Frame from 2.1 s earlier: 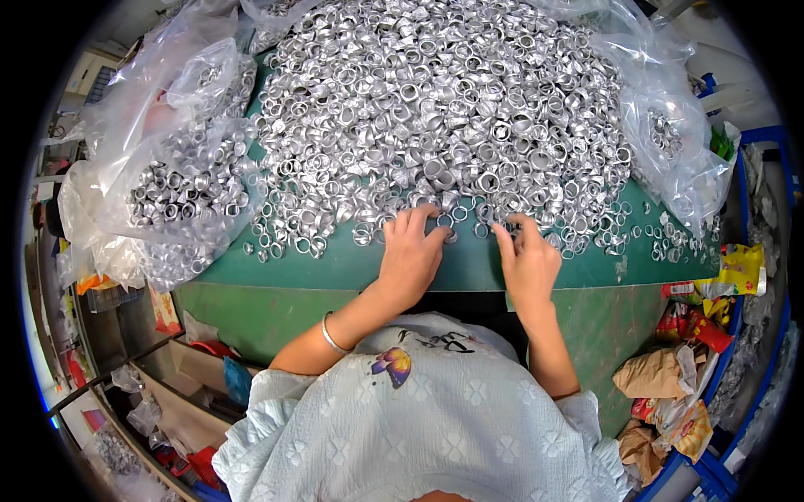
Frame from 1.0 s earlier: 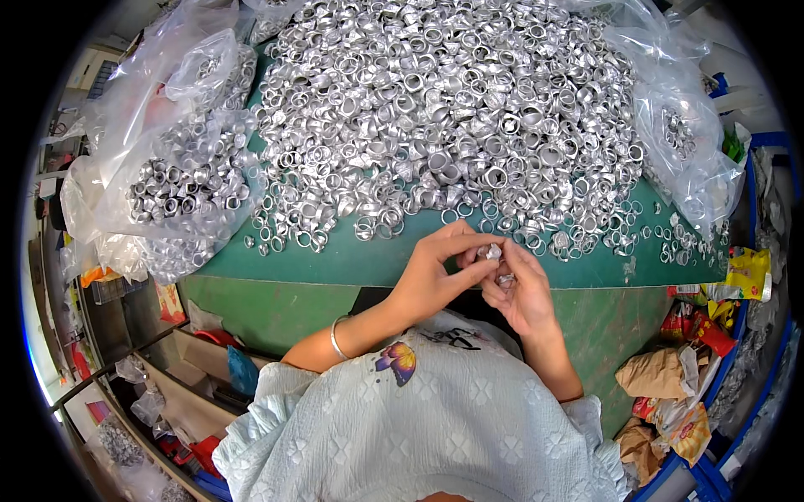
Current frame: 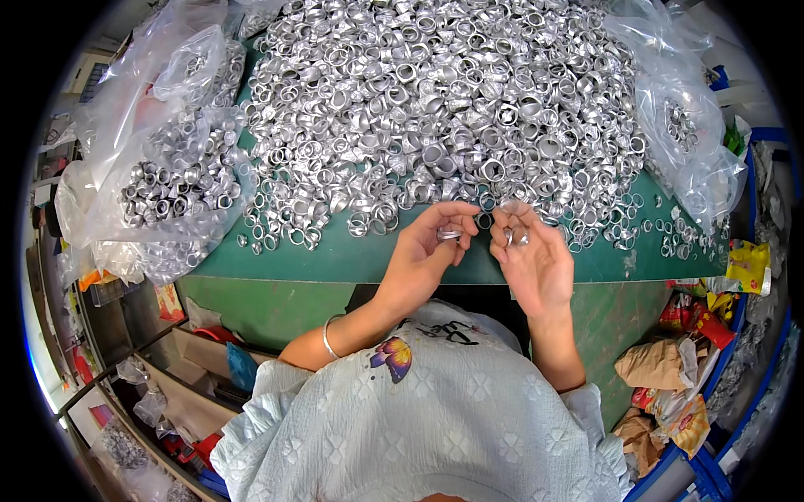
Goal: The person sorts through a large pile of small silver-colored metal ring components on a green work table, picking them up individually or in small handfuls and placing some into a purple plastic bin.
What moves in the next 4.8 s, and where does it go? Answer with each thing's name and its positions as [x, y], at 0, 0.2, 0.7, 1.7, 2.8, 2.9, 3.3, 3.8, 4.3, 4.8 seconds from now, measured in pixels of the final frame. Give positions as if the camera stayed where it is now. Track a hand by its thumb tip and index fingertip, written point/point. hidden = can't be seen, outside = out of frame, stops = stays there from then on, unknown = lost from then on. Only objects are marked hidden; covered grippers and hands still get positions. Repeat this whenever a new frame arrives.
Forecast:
handful of silver rings: [448, 235] [453, 241] [455, 252] [464, 227] [461, 250] [458, 250] [456, 246] [463, 248] [443, 216] [447, 224]
small bunch of silver rings: [516, 236] [515, 249] [511, 259] hidden [550, 255] [559, 253] [549, 260] [535, 269] hidden hidden
silver metal ring: hidden hidden hidden hidden hidden hidden hidden [503, 240] [476, 209] hidden
left hand: [462, 249]/[476, 210] [476, 258]/[483, 220] [482, 270]/[487, 226] [494, 223]/[495, 203] [494, 254]/[502, 230] [490, 251]/[497, 229] [486, 245]/[492, 225] [498, 259]/[505, 230] [470, 223]/[472, 195] [224, 51]/[236, 45]
right hand: [539, 219]/[508, 207] [522, 264]/[502, 225] [504, 275]/[496, 241] [516, 206]/[524, 199] [566, 225]/[550, 245] [561, 215]/[558, 236] [521, 204]/[529, 202] [510, 240]/[516, 227] [510, 222]/[516, 205] [523, 214]/[522, 213]

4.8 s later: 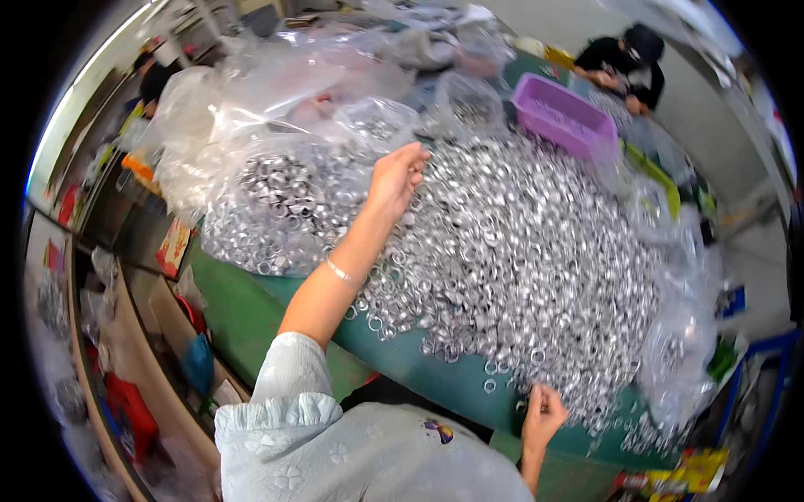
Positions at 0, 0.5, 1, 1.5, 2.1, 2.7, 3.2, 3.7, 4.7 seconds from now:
handful of silver rings: [490, 374] [488, 380] [487, 386] [500, 394] [490, 387] [486, 391] [504, 390] hidden hidden
small bunch of silver rings: hidden hidden hidden hidden [547, 426] [543, 421] [539, 416] [526, 420] hidden
silver metal ring: hidden hidden [557, 388] [529, 403] hidden hidden hidden hidden hidden
silver metal ring: hidden hidden hidden hidden hidden hidden [541, 393] [527, 403] hidden
left hand: [415, 149]/[421, 150] [495, 382]/[506, 377] [509, 396]/[521, 382] [521, 411]/[539, 393] [512, 406]/[527, 382] [507, 401]/[517, 390] [523, 403]/[537, 382] [518, 412]/[535, 394] [510, 414]/[523, 402]
right hand: [537, 387]/[536, 386] [548, 382]/[556, 377] [557, 388]/[558, 385] [530, 399]/[528, 390] [561, 408]/[553, 402] [564, 370]/[573, 368] [552, 395]/[543, 394] [541, 396]/[524, 395] [563, 415]/[568, 411]

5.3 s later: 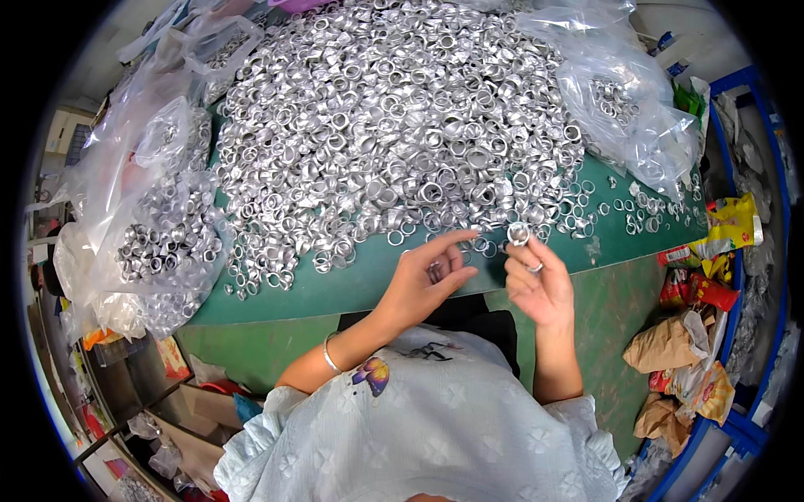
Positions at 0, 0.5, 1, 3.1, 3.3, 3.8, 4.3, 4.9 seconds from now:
handful of silver rings: [435, 271] [447, 266] hidden hidden hidden hidden hidden [462, 263]
small bunch of silver rings: [535, 266] [504, 294] hidden [567, 235] [577, 231] [576, 216] [556, 234] [526, 261]
silver metal ring: [518, 233] [483, 263] hidden hidden hidden hidden hidden hidden
left hand: [470, 275]/[476, 240] [478, 277]/[487, 250] [480, 276]/[493, 277] unknown
right hand: [534, 236]/[529, 242] [498, 257]/[483, 262] [511, 270]/[506, 269] [550, 228]/[558, 215] [563, 217]/[565, 208] [559, 202]/[559, 195] [543, 198]/[547, 192] [500, 251]/[500, 240]

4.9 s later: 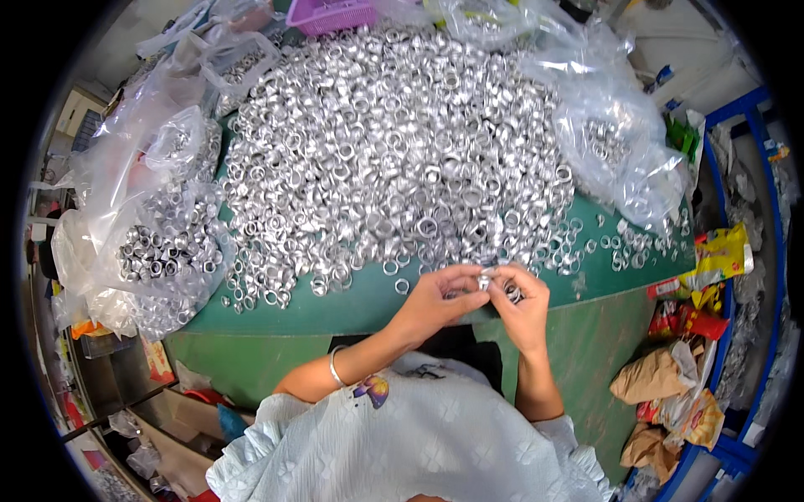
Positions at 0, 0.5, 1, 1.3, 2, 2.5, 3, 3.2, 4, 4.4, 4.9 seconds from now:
small bunch of silver rings: [513, 292] [516, 277] hidden hidden hidden hidden [536, 266] [532, 270] [513, 289] [509, 289] hidden
silver metal ring: [485, 280] [409, 221] hidden hidden hidden hidden hidden hidden hidden hidden hidden
silver metal ring: hidden hidden hidden hidden [501, 264] [489, 281] hidden hidden hidden hidden hidden
left hand: [483, 296]/[486, 272] [407, 230]/[413, 225] [264, 137]/[273, 130] [426, 269]/[435, 256] [485, 286]/[491, 255] [480, 293]/[493, 264] [461, 287]/[471, 258] [466, 293]/[478, 268] [474, 282]/[485, 271] [470, 284]/[484, 278] [195, 137]/[206, 127]
right hand: [489, 283]/[489, 273] [489, 271]/[487, 259] [515, 251]/[502, 270] [551, 244]/[547, 240] [510, 261]/[500, 263] [494, 272]/[479, 270] [531, 233]/[527, 222] [514, 208]/[532, 195] [477, 292]/[486, 266] [478, 293]/[485, 268] [494, 267]/[487, 261]

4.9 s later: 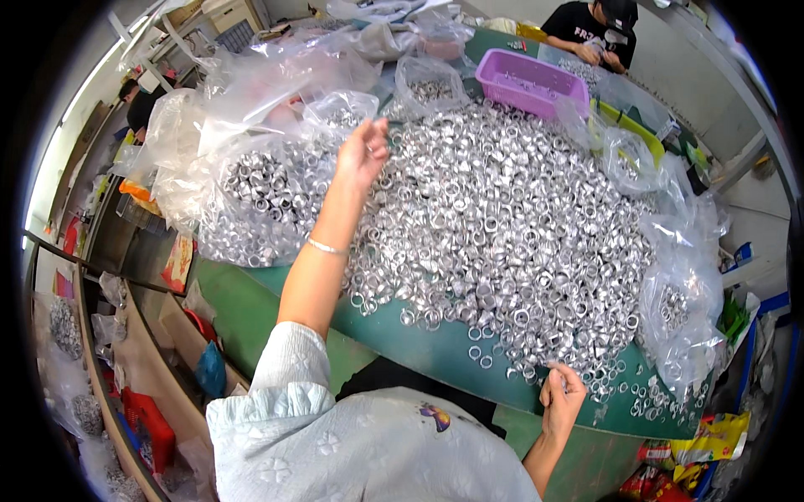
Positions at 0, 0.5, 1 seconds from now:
left hand: [381, 125]/[393, 123] [512, 338]/[522, 333] [509, 373]/[519, 366]
right hand: [553, 372]/[550, 365] [590, 369]/[584, 368] [592, 326]/[595, 333]

